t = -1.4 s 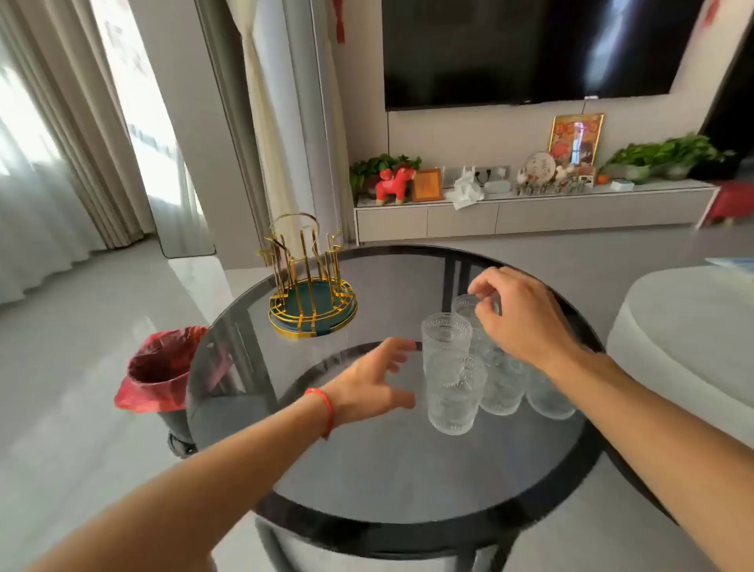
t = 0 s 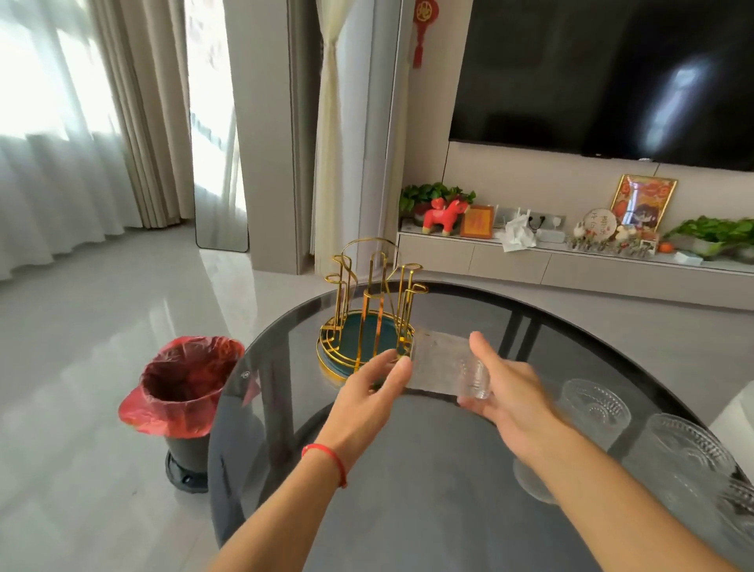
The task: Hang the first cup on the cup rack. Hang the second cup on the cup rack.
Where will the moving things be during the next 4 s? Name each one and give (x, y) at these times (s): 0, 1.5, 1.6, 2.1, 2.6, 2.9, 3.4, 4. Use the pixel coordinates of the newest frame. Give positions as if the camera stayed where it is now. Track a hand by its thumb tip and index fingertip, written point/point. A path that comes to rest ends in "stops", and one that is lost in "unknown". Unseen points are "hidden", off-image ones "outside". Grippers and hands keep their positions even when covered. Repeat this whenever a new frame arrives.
clear ribbed glass cup: (448, 363) (377, 275) stops
clear ribbed glass cup: (540, 474) (540, 474) (540, 474) (540, 474) (553, 449) (524, 441) (479, 401) (454, 247)
left hand: (410, 362)/(405, 348) (391, 417)/(369, 373) (390, 410)/(369, 363) (445, 443)/(417, 373) (596, 479)/(531, 391) (566, 450)/(498, 390) (481, 378)/(452, 379) (409, 401)/(382, 351)
right hand: (469, 336)/(454, 353) (379, 277)/(368, 249) (387, 272)/(375, 238) (547, 352)/(525, 336) (636, 433)/(618, 420) (600, 454)/(578, 426) (512, 398)/(486, 389) (471, 225)/(491, 221)

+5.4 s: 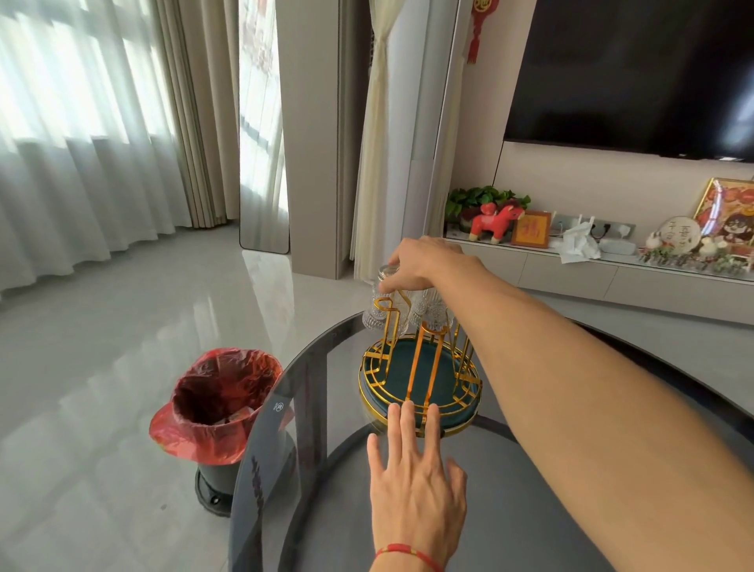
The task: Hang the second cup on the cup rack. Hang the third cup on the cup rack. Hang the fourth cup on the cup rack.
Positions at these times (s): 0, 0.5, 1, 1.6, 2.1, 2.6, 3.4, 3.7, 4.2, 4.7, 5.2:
clear ribbed glass cup: outside outside outside outside (591, 534) (564, 341) (476, 311) (473, 319) stops
left hand: (454, 455)/(435, 397) (462, 467)/(432, 406) outside outside/(704, 551) (598, 505)/(535, 477) (464, 463)/(439, 401) (460, 460)/(439, 400) (460, 460)/(439, 400) (452, 465)/(434, 404) outside/(648, 490) outside/(669, 467)
right hand: (379, 285)/(396, 265) (509, 407)/(510, 360) outside outside (629, 516)/(583, 503) (591, 323)/(607, 320) (463, 297)/(481, 265) (460, 309)/(471, 279) (566, 390)/(559, 338) outside outside

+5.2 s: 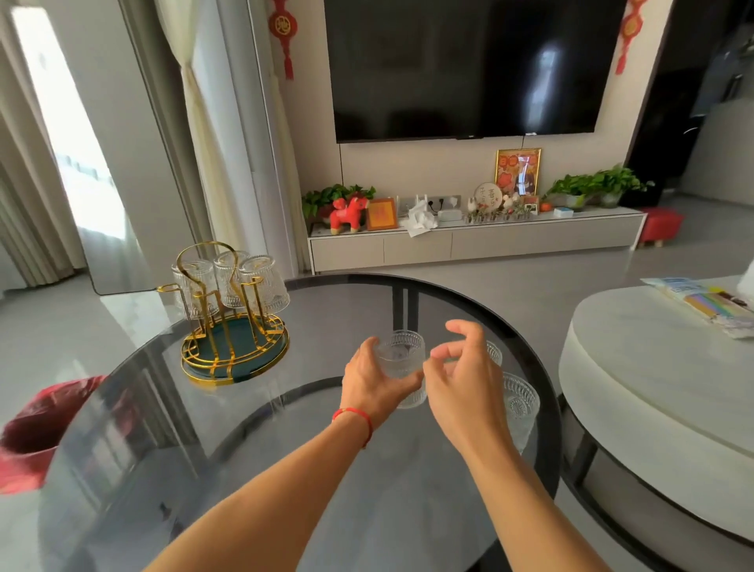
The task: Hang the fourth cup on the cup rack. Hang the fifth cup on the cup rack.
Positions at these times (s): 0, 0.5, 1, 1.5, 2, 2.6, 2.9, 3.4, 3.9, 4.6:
clear ribbed glass cup: (402, 367) (310, 383) (305, 332) (188, 249) (177, 295) (179, 312) stops
clear ribbed glass cup: (517, 410) (517, 410) (517, 410) (517, 410) (517, 410) (517, 410) (517, 410) (517, 410) (484, 421) (342, 379)
left hand: (424, 372)/(378, 338) (305, 377)/(288, 366) (250, 388)/(232, 355) (250, 385)/(227, 352) (249, 385)/(228, 353) (241, 386)/(227, 355) (254, 396)/(238, 357) (386, 500)/(395, 434) (537, 446)/(468, 382) (325, 356)/(315, 362)
right hand: (435, 363)/(443, 328) (340, 370)/(331, 374) (322, 325)/(320, 324) (175, 227)/(205, 211) (156, 277)/(181, 252) (180, 297)/(191, 269) (272, 346)/(273, 310) (514, 359)/(497, 345) (540, 406)/(515, 429) (358, 368)/(340, 375)

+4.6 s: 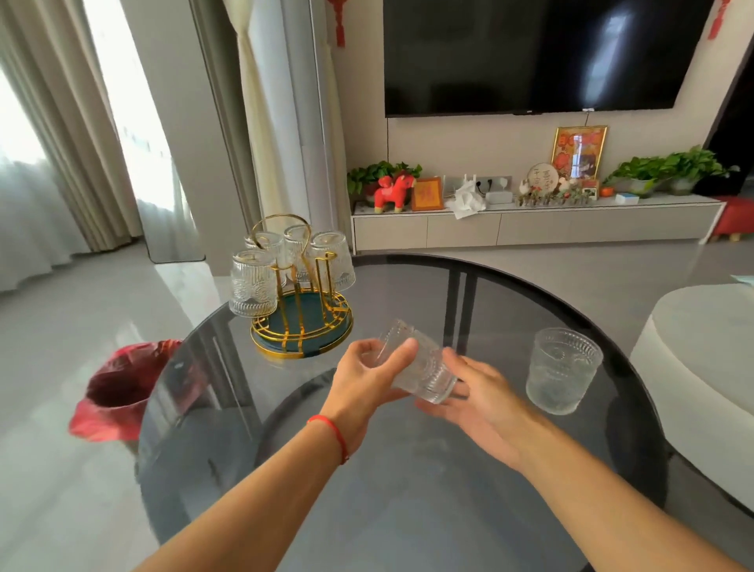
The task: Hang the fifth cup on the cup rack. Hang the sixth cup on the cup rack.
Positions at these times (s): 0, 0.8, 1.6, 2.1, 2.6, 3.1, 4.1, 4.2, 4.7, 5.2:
clear ribbed glass cup: (417, 362) (356, 252) (323, 279) stops
clear ribbed glass cup: (562, 370) (562, 370) (562, 370) (562, 370) (562, 370) (543, 370) (358, 328) (336, 301) (279, 254) (280, 293)
left hand: (415, 338)/(391, 342) (326, 361)/(299, 325) (327, 364)/(298, 326) (343, 370)/(319, 332) (441, 423)/(433, 371) (474, 416)/(460, 367) (292, 327)/(293, 315) (298, 348)/(291, 326) (316, 363)/(296, 330) (317, 363)/(296, 328)
right hand: (441, 352)/(419, 358) (349, 232)/(375, 214) (304, 268)/(322, 241) (365, 319)/(366, 280) (576, 354)/(635, 331) (518, 385)/(552, 364) (366, 319)/(378, 309) (344, 292)/(361, 269) (266, 238)/(288, 204) (266, 273)/(275, 256)

